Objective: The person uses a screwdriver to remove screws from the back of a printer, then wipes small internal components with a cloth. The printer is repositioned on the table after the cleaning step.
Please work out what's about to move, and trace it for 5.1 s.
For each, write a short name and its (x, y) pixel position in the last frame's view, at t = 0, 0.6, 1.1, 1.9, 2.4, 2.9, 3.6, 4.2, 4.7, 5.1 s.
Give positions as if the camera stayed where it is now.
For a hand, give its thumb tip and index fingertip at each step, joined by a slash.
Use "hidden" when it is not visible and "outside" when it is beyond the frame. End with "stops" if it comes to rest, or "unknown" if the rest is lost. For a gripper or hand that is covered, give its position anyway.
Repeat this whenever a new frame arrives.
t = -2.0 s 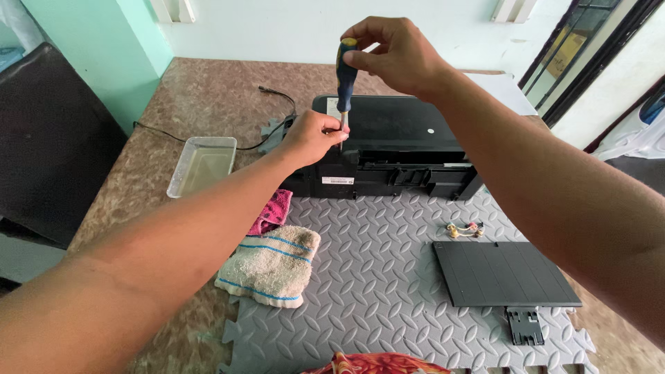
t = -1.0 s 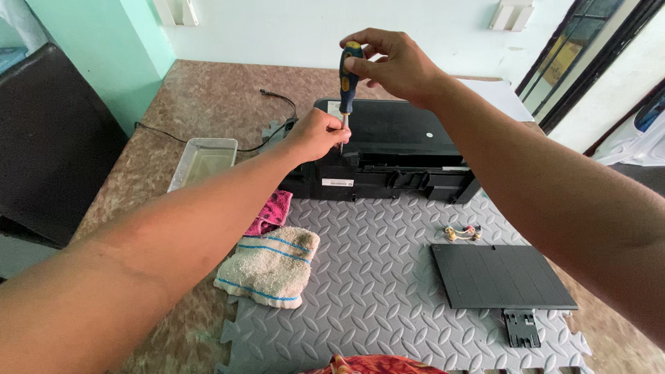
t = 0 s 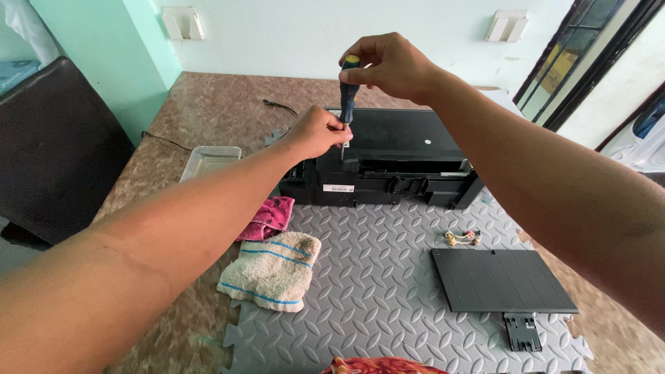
left hand: (351, 136)/(347, 136) (348, 136)/(348, 135) (349, 136)/(350, 134) (347, 139)/(347, 137) (347, 140)/(345, 140) (347, 140)/(345, 139) (343, 154)/(339, 151) stops
right hand: (344, 76)/(347, 68) (342, 79)/(356, 72) (341, 79)/(354, 74) (349, 81)/(340, 67) (351, 76)/(339, 68) (347, 81)/(339, 67) (346, 90)/(356, 73) (344, 80)/(343, 65) stops

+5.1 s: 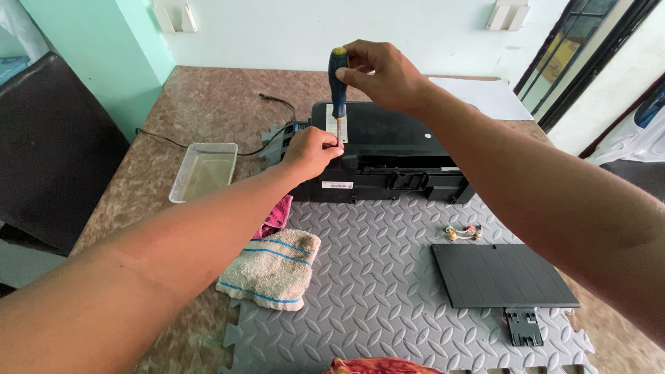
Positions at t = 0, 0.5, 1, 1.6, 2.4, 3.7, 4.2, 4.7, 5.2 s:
blue and yellow screwdriver: (339, 101) (337, 101) (339, 103) (340, 102) (339, 100) (343, 100) (345, 101) (345, 101) (362, 105)
left hand: (341, 150)/(338, 149) (341, 149)/(337, 148) (342, 151)/(338, 149) (343, 151)/(339, 150) (336, 150)/(337, 148) (339, 150)/(337, 146) (340, 150)/(337, 148) (340, 150)/(337, 147) (328, 137)/(324, 135)
right hand: (341, 74)/(339, 61) (337, 92)/(336, 81) (336, 83)/(336, 69) (332, 83)/(337, 73) (334, 78)/(339, 76) (342, 78)/(340, 75) (342, 81)/(346, 70) (343, 86)/(349, 79) (379, 89)/(382, 84)

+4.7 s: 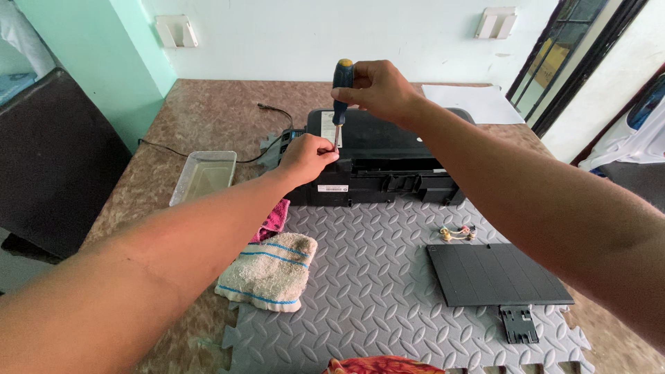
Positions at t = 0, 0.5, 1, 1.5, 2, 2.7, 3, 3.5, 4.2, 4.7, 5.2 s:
blue and yellow screwdriver: (340, 108) (356, 111) (371, 135) (397, 136) (427, 143) (476, 165) (491, 180) (508, 191) (529, 188) (540, 192) (539, 191)
left hand: (337, 155)/(333, 153) (325, 144)/(321, 142) (320, 152)/(299, 113) (322, 156)/(299, 123) (339, 158)/(318, 122) (375, 167)/(358, 130) (397, 170)/(379, 134) (436, 169)/(416, 134) (466, 169)/(466, 152) (492, 213)/(494, 211) (477, 220)/(479, 219)
right hand: (337, 94)/(342, 87) (371, 96)/(375, 91) (377, 150)/(401, 148) (404, 149)/(413, 150) (428, 155)/(436, 158) (475, 183)/(485, 188) (483, 198)/(497, 202) (496, 213)/(498, 210) (516, 206)/(520, 205) (531, 208)/(535, 209) (531, 208)/(533, 210)

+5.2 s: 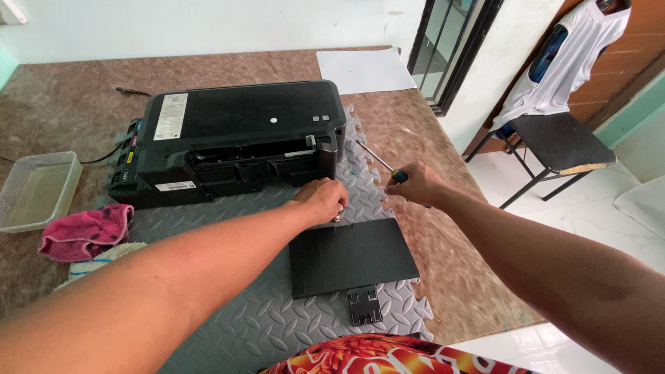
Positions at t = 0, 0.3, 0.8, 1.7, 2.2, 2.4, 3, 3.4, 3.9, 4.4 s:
blue and yellow screwdriver: (394, 172) (390, 172) (387, 172) (393, 168) (391, 146) (393, 122) (373, 105) (377, 94) (367, 88) (363, 91)
left hand: (337, 208)/(341, 206) (337, 207)/(338, 206) (352, 188)/(352, 185) (331, 144)/(333, 139) (333, 146)/(332, 137) (330, 146)/(327, 132) stops
right hand: (387, 190)/(392, 192) (385, 189)/(389, 191) (379, 187)/(387, 190) (383, 182)/(392, 188) (393, 162)/(392, 146) (395, 121)/(389, 118) (396, 99)/(367, 96) (380, 76)/(374, 94) (366, 65)/(365, 88) (362, 69)/(363, 92)

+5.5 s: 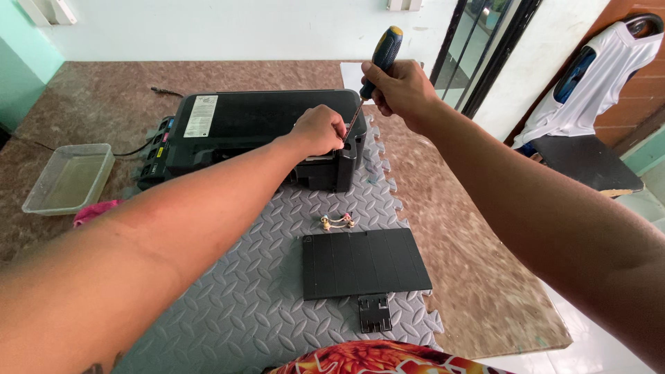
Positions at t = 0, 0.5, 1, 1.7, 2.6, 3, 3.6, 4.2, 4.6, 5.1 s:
blue and yellow screwdriver: (370, 87) (368, 88) (366, 91) (362, 92) (360, 93) (358, 93) (358, 95) stops
left hand: (339, 146)/(340, 138) (341, 148)/(340, 138) (339, 147)/(342, 136) (338, 142)/(343, 136) (338, 141)/(343, 137) (337, 143)/(342, 140) (336, 144)/(341, 141) (345, 140)/(345, 136) (342, 135)/(346, 136) (344, 134)/(346, 136)
right hand: (364, 65)/(367, 90) (362, 66)/(365, 90) (360, 70)/(365, 96) (352, 76)/(362, 100) (352, 75)/(362, 100) (349, 77)/(361, 102) (347, 83)/(360, 100) (342, 91)/(361, 95) (349, 88)/(358, 82) (349, 85)/(354, 75)

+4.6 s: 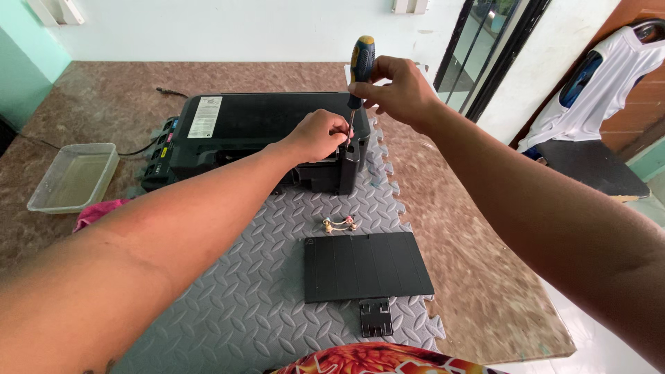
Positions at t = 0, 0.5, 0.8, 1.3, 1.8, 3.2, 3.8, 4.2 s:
right hand: (354, 89)/(362, 83) (353, 87)/(358, 76) (345, 89)/(362, 85) (340, 93)/(351, 82) (343, 90)/(353, 83) (343, 88)/(354, 79) (344, 76)/(346, 67) (343, 82)/(362, 69)

